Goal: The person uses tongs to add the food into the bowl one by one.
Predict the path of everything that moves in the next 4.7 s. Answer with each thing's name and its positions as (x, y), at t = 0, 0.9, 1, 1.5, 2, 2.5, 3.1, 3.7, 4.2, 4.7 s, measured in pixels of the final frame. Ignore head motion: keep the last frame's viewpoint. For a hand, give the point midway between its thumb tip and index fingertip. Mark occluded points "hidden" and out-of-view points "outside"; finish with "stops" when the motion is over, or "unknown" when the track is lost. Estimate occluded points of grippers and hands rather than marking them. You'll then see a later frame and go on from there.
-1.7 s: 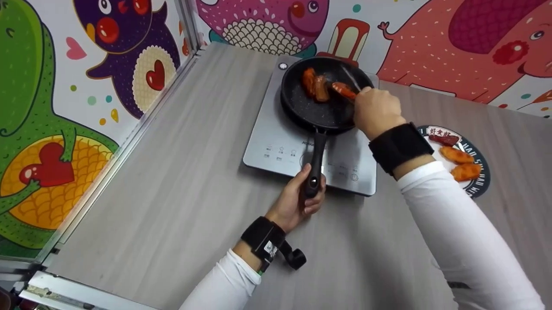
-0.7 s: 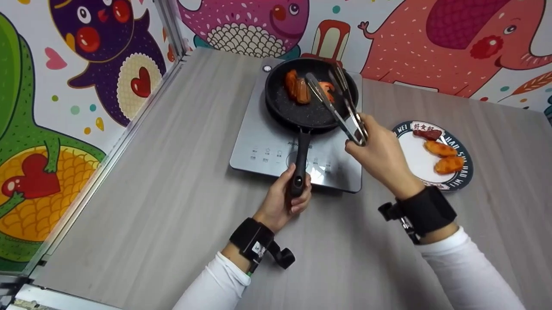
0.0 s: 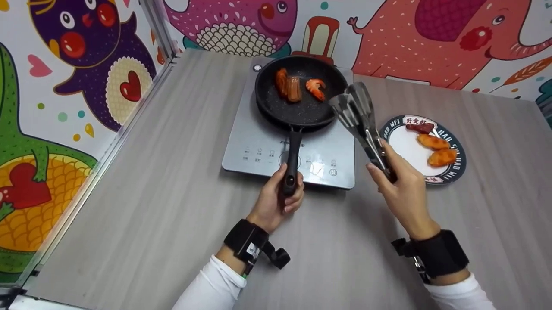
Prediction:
metal tongs: (366, 131) (437, 119) (440, 121) (450, 138) (448, 148) (435, 146) (423, 145) (419, 146) (420, 150) (432, 149)
dark red meat slice: (420, 127) (420, 127) (420, 127) (420, 127) (420, 127) (420, 127) (414, 128) (403, 128) (404, 124) (408, 118)
right hand: (375, 158) (440, 149) (444, 150) (458, 159) (458, 166) (442, 165) (431, 164) (424, 166) (426, 167) (433, 163)

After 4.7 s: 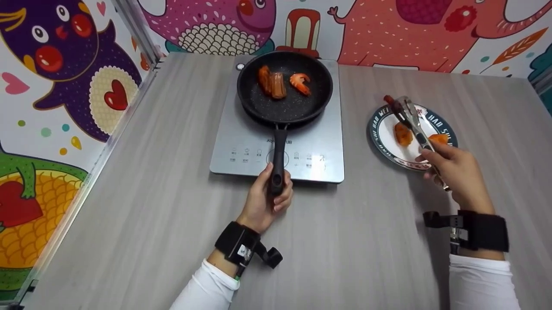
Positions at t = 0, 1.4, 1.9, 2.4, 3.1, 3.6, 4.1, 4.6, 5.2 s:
metal tongs: (420, 136) (330, 133) (316, 130) (302, 119) (288, 107) (280, 103) (278, 110) (282, 112) (298, 121)
dark red meat slice: (393, 106) (291, 94) (277, 103) (270, 101) (261, 101) (254, 98) (254, 98) (254, 99) (261, 100)
right hand: (422, 150) (340, 148) (324, 145) (309, 133) (299, 124) (290, 120) (287, 124) (294, 128) (312, 141)

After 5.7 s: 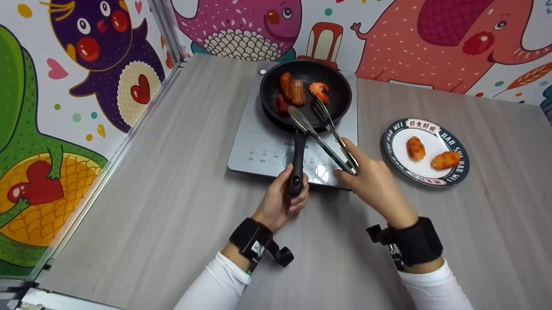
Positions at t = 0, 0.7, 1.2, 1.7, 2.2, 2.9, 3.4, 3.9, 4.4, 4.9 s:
metal tongs: (328, 138) (352, 143) (386, 135) (416, 132) (438, 140) (438, 161) (438, 165) (438, 165) (438, 161) (434, 149)
orange chicken wing: (416, 149) (416, 149) (416, 149) (416, 149) (416, 149) (416, 149) (419, 147) (418, 141) (419, 135) (415, 117)
right hand: (340, 158) (361, 164) (392, 157) (423, 156) (441, 162) (445, 182) (445, 187) (446, 186) (446, 183) (435, 171)

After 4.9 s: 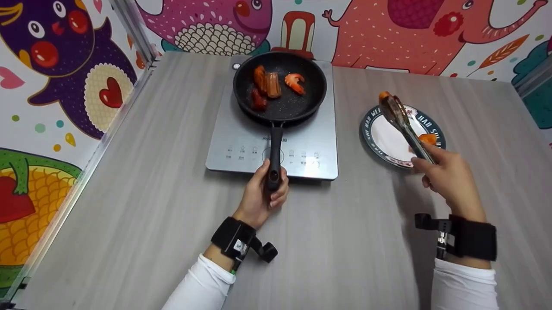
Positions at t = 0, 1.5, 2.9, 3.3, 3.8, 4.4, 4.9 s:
metal tongs: (409, 133) (334, 119) (315, 122) (307, 115) (302, 114) (300, 112) (301, 109)
orange chicken wing: (388, 102) (307, 86) (288, 91) (281, 95) (278, 99) stops
right hand: (412, 154) (344, 141) (324, 140) (319, 134) stops

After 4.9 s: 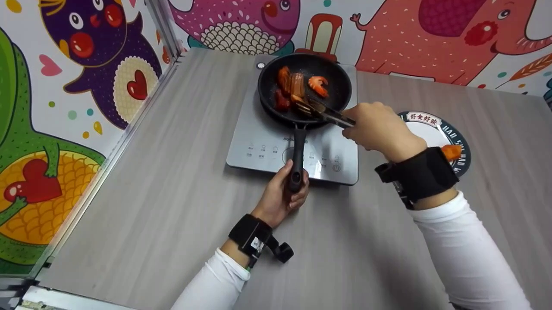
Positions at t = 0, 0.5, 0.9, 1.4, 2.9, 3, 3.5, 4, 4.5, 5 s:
metal tongs: (326, 112) (328, 113) (327, 114) (331, 120) (427, 124) (437, 125) (465, 150) (481, 160) (485, 169) (472, 172)
right hand: (344, 135) (344, 136) (341, 138) (343, 141) (435, 153) (445, 156) (474, 172) (493, 187) (494, 193) (479, 190)

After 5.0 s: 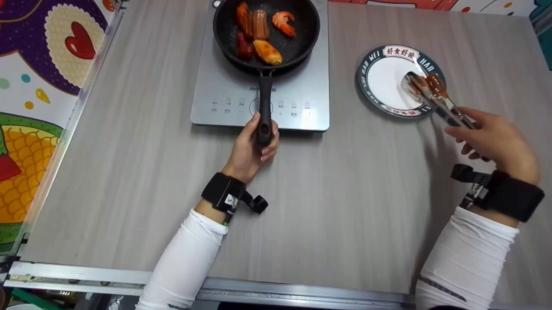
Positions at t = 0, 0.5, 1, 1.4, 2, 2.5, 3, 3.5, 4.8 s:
metal tongs: (444, 106) (439, 109) (441, 110) (429, 100) (419, 76) (369, 59) (334, 57) (327, 60) (306, 47)
orange chicken wing: (419, 87) (421, 86) (417, 84) (404, 77) (397, 44) (343, 23) (306, 23) (301, 31) (284, 33)
right hand: (450, 124) (439, 124) (443, 125) (431, 118) (418, 97) (372, 82) (341, 81) (333, 82) (316, 69)

